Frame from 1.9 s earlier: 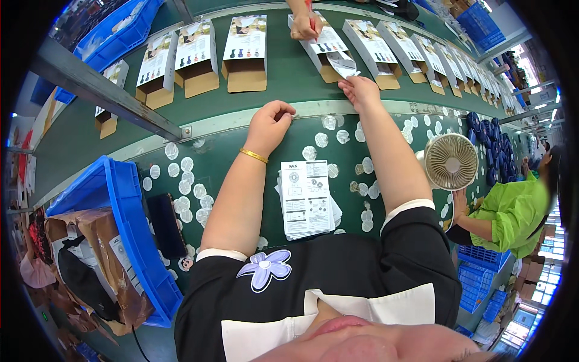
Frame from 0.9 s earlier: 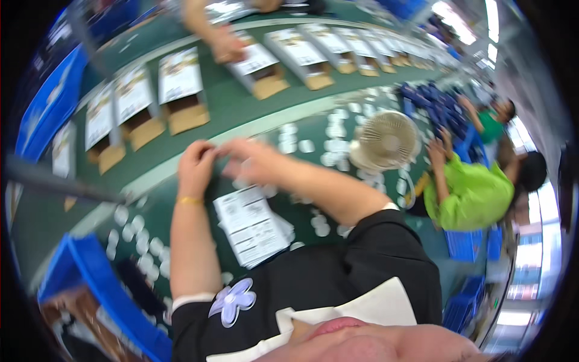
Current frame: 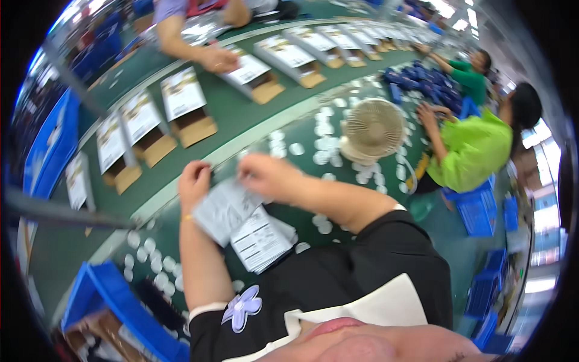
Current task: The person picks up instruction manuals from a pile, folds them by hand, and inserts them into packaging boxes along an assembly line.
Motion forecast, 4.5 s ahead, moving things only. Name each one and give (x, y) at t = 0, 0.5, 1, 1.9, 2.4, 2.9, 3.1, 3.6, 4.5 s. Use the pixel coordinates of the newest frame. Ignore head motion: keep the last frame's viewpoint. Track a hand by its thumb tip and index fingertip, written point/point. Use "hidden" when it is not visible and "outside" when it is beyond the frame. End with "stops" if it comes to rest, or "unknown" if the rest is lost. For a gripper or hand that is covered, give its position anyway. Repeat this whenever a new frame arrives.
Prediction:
white instruction manual: (226, 208) (211, 141) (200, 119) (209, 113) stops
white instruction manual: (258, 240) (258, 240) (258, 240) (258, 240) (258, 240) (252, 234) (224, 182) (226, 114) hidden
right hand: (243, 185)/(243, 177) (240, 147)/(235, 146) (219, 119)/(215, 118) (217, 158)/(209, 142) (238, 224)/(223, 210) (241, 214)/(234, 208) (243, 166)/(241, 160) (248, 122)/(245, 122) (223, 202)/(211, 189)

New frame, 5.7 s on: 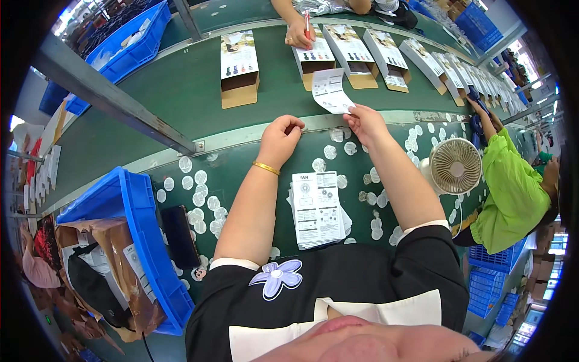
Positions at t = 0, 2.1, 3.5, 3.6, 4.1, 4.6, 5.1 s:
white instruction manual: (331, 91) (390, 76) stops
white instruction manual: (317, 207) (317, 130) (312, 71) (313, 71) (331, 69) stops
right hand: (351, 108)/(347, 104) (341, 135)/(339, 125) (312, 71)/(312, 65) (313, 71)/(317, 65) (345, 105)/(348, 133) (420, 177)/(410, 201) (386, 264)/(390, 261)

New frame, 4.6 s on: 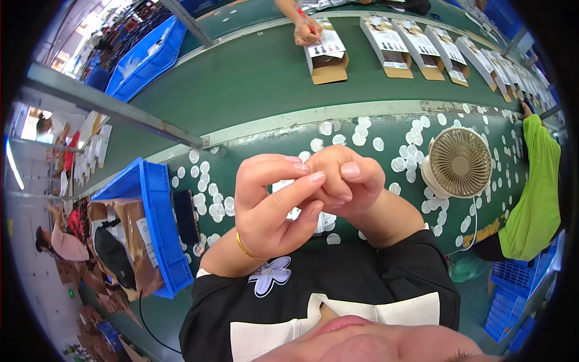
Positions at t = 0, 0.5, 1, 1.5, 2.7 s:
left hand: (313, 199)/(318, 175) (323, 269)/(322, 271) (332, 279)/(323, 276) (235, 174)/(228, 165) (229, 144)/(214, 139)
right hand: (353, 172)/(352, 200) (316, 265)/(315, 262) (322, 273)/(323, 263) (507, 299)/(489, 325) (498, 284)/(455, 322)

